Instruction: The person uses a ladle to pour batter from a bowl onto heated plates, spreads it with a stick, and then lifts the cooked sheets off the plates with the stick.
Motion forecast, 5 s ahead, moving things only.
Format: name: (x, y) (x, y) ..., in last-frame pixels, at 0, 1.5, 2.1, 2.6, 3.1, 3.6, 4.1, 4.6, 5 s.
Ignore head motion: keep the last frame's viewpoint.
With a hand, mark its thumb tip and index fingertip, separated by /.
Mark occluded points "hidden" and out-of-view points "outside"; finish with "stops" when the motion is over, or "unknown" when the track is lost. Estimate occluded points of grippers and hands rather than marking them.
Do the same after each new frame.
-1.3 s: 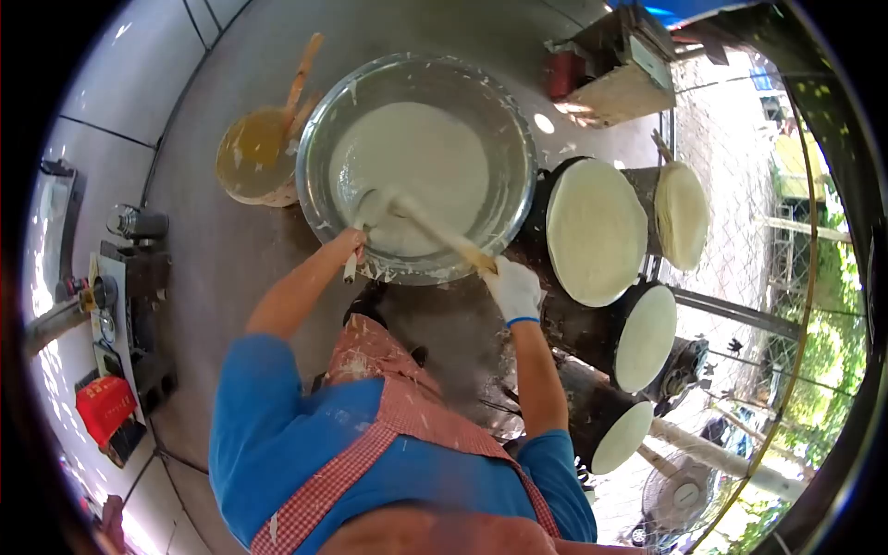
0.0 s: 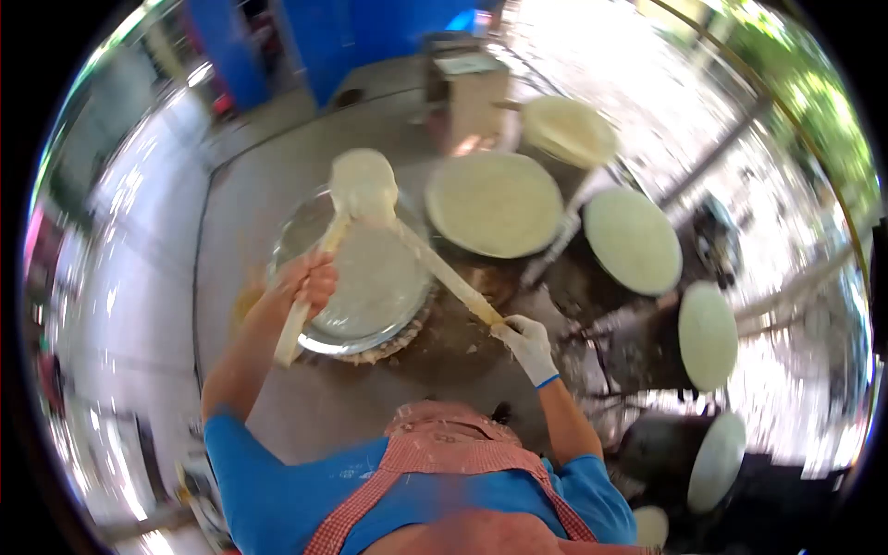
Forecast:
metal ladle with wooden handle: (330, 244) (773, 446) (732, 401) (726, 401) (715, 394) (716, 389) (708, 378) (697, 352) (700, 340)
flat wooden spreading stick: (441, 271) (718, 498) (728, 476) (724, 479) (724, 467) (725, 468) (728, 476) (678, 515) (700, 449)
left hand: (327, 247)/(315, 260) (758, 444)/(776, 441) (718, 391)/(732, 394) (714, 396)/(726, 394) (702, 398)/(710, 389) (704, 400)/(712, 386) (696, 391)/(703, 374) (688, 356)/(695, 348) (689, 340)/(697, 335)
right hand: (492, 326)/(492, 327) (697, 505)/(693, 509) (715, 485)/(711, 487) (709, 493)/(706, 492) (707, 493)/(708, 491) (710, 501)/(709, 497) (722, 494)/(724, 489) (659, 536)/(654, 536) (687, 452)/(682, 459)

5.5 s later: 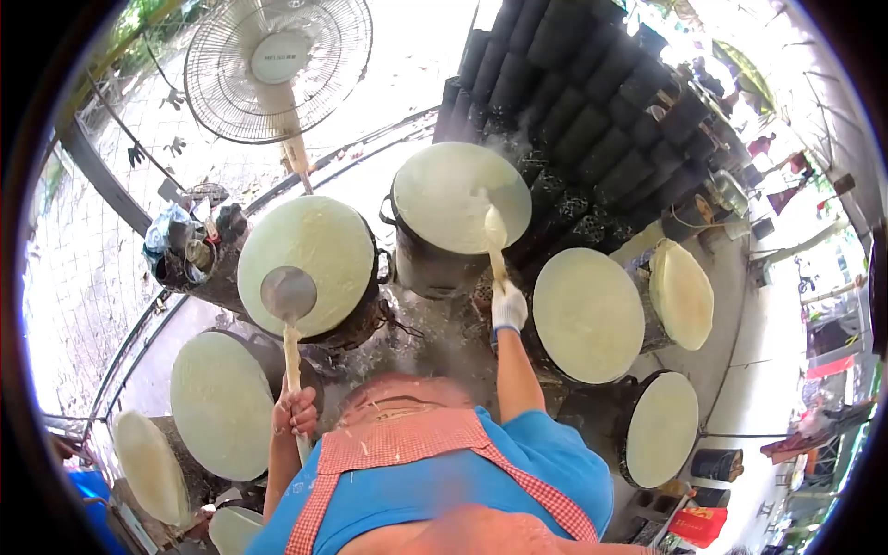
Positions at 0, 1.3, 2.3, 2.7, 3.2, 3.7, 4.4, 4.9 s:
metal ladle with wooden handle: (291, 354) (321, 326) (433, 223) (403, 281) (378, 422) outside outside outside
flat wooden spreading stick: (497, 250) (520, 242) (490, 238) (456, 244) (446, 297) (350, 477) outside (138, 449)
round cooked batter sheet: (233, 531) (233, 531) (233, 531) (233, 531) (233, 531) (233, 531) outside (142, 491)
left hand: (292, 391)/(294, 377) (315, 357)/(321, 343) (443, 230)/(438, 226) (402, 284)/(402, 289) (383, 425)/(387, 430) outside outside outside
right hand: (493, 281)/(496, 284) (519, 247)/(512, 249) (504, 280)/(510, 282) (492, 301)/(500, 287) (497, 312)/(497, 296) (417, 469)/(412, 449) outside (122, 446)/(127, 446)

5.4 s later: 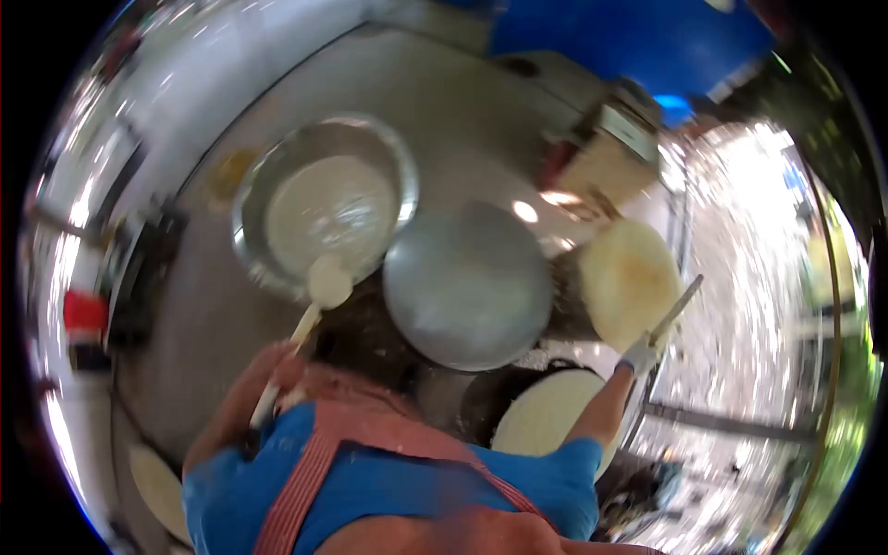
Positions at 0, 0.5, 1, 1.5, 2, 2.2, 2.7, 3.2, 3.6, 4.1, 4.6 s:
metal ladle with wooden handle: (301, 333) (263, 262) (277, 242) (97, 104) (187, 161) (258, 227) (438, 278) (483, 248) (386, 240) (335, 252) (321, 265)
flat wooden spreading stick: (673, 314) (302, 251) (296, 260) (227, 75) (271, 215) (301, 301) (483, 394) (488, 327) (487, 328) (473, 304) (479, 304)
left hand: (289, 337)/(286, 350) (270, 262)/(275, 264) (276, 241)/(283, 244) (95, 112)/(111, 87) (180, 179)/(169, 194) (254, 228)/(245, 238) (431, 288)/(439, 283) (457, 263)/(480, 241) (352, 261)/(376, 235) (309, 270)/(331, 243) (301, 287)/(315, 256)
right hand: (647, 331)/(646, 342) (324, 266)/(341, 265) (299, 294)/(316, 300) (235, 195)/(256, 183) (275, 318)/(285, 312) (304, 368)/(316, 369) (434, 462)/(462, 459) (466, 372)/(477, 369) (474, 355)/(480, 354) (448, 337)/(454, 335) (479, 358)/(479, 352)

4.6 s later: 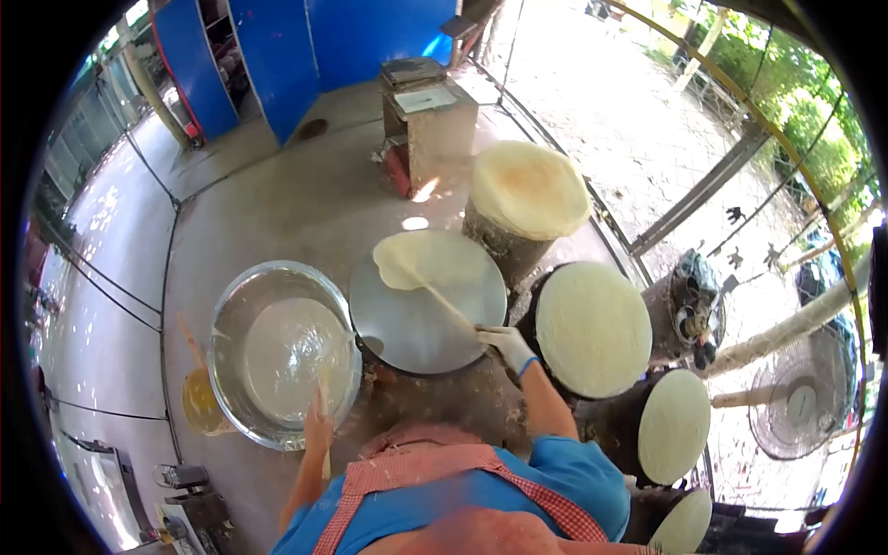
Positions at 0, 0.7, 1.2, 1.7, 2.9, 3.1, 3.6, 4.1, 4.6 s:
metal ladle with wooden handle: (325, 386) (320, 428) (316, 452) (318, 465) (278, 497) (284, 497) (325, 478) (343, 458) (333, 467)
flat wooden spreading stick: (444, 301) (437, 310) (432, 315) (452, 307) (391, 394) (464, 373) (447, 379) (492, 341) (455, 333)
left hand: (328, 413)/(316, 384) (338, 457)/(315, 434) (340, 477)/(317, 458) (344, 493)/(321, 474) (284, 514)/(285, 522) (287, 517)/(287, 526) (323, 495)/(319, 507) (341, 478)/(338, 494) (328, 487)/(329, 504)
right hand: (481, 332)/(478, 329) (477, 326)/(473, 327) (486, 317)/(480, 317) (484, 310)/(478, 304) (415, 430)/(424, 422) (472, 416)/(476, 413) (458, 403)/(464, 395) (506, 383)/(508, 375) (482, 356)/(483, 353)

